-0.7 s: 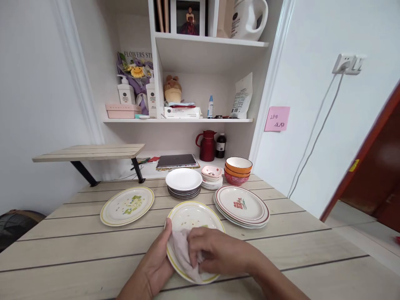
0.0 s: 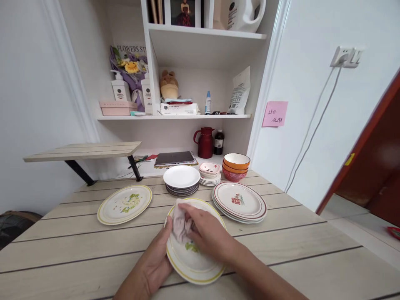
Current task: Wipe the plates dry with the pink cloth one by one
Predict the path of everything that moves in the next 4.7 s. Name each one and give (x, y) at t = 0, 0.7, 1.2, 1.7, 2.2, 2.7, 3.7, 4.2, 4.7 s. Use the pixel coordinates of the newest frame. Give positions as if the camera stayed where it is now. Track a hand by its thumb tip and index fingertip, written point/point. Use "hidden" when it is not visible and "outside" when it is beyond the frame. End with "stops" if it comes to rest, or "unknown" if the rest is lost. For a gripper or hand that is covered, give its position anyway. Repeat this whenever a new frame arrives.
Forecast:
pale pink cloth: (181, 223) (199, 213) (187, 253) (203, 206) (180, 217) (203, 249) (178, 239) (203, 239) (189, 210)
left hand: (176, 218)/(190, 215) (183, 224)/(190, 216) (177, 218)/(187, 215) (182, 223)/(189, 216) (178, 220)/(184, 213) (177, 220)/(185, 214) (171, 214)/(191, 214) (177, 219)/(186, 214) (175, 216)/(187, 211)
right hand: (194, 234)/(180, 207) (205, 221)/(199, 202) (201, 276)/(185, 256) (211, 216)/(203, 198) (185, 232)/(174, 217) (215, 255)/(203, 244) (192, 249)/(176, 236) (214, 243)/(208, 237) (197, 219)/(186, 202)

